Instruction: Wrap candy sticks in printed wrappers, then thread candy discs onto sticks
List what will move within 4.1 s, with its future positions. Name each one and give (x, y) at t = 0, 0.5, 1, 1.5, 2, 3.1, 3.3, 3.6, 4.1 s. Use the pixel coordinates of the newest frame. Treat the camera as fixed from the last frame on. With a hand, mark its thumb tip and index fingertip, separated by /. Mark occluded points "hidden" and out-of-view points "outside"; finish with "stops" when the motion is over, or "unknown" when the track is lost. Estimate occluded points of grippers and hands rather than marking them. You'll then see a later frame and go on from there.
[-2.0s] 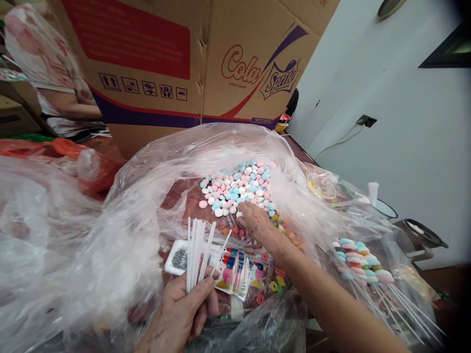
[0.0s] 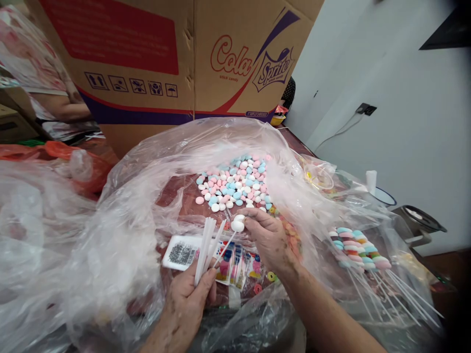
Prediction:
bunch of white plastic sticks: (207, 249) (207, 249) (202, 249) (197, 249) hidden (205, 252) (206, 254) (226, 261) (223, 261)
white candy disc: (237, 227) (237, 229) (232, 230) (227, 236) hidden (220, 262) (222, 262) (236, 271) (233, 271)
white candy disc: (240, 219) (238, 224) (235, 226) (230, 232) hidden (223, 256) (225, 256) (239, 266) (236, 265)
right hand: (242, 219)/(238, 217) (243, 223)/(234, 221) (238, 233)/(231, 224) (234, 237)/(224, 231) (237, 251)/(228, 235) (265, 249)/(263, 254) (264, 251)/(260, 255) (268, 242)/(262, 241) (263, 245)/(258, 247)

